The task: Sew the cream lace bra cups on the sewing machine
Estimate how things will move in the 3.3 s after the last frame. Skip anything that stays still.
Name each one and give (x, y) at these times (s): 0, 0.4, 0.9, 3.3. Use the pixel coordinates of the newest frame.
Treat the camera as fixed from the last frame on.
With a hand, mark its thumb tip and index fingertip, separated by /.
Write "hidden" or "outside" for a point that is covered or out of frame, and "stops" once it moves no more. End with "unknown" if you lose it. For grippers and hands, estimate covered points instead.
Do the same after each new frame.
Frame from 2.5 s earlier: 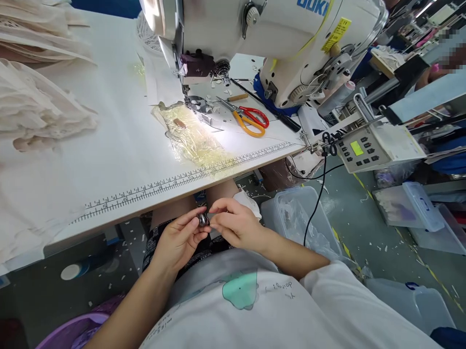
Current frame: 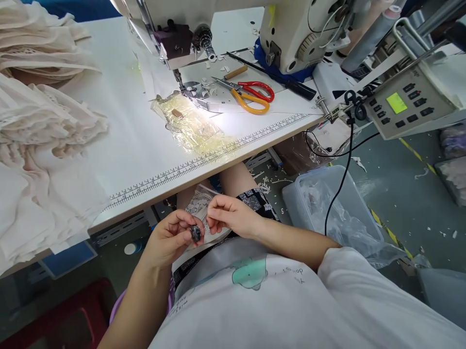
small metal bobbin case: (195, 233) (206, 229) (204, 226) hidden
left hand: (195, 235)/(193, 226) (204, 232)/(202, 224) (202, 228)/(201, 221) unknown
right hand: (201, 213)/(211, 217) (208, 217)/(214, 223) (213, 228)/(216, 232) (240, 96)/(231, 92)

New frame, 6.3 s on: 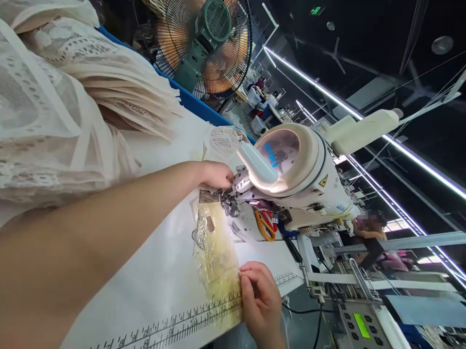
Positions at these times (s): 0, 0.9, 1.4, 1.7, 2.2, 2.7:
left hand: (226, 187)/(228, 188) (217, 180)/(220, 183) (219, 180)/(221, 182) (215, 184)/(216, 186) (215, 181)/(216, 181) unknown

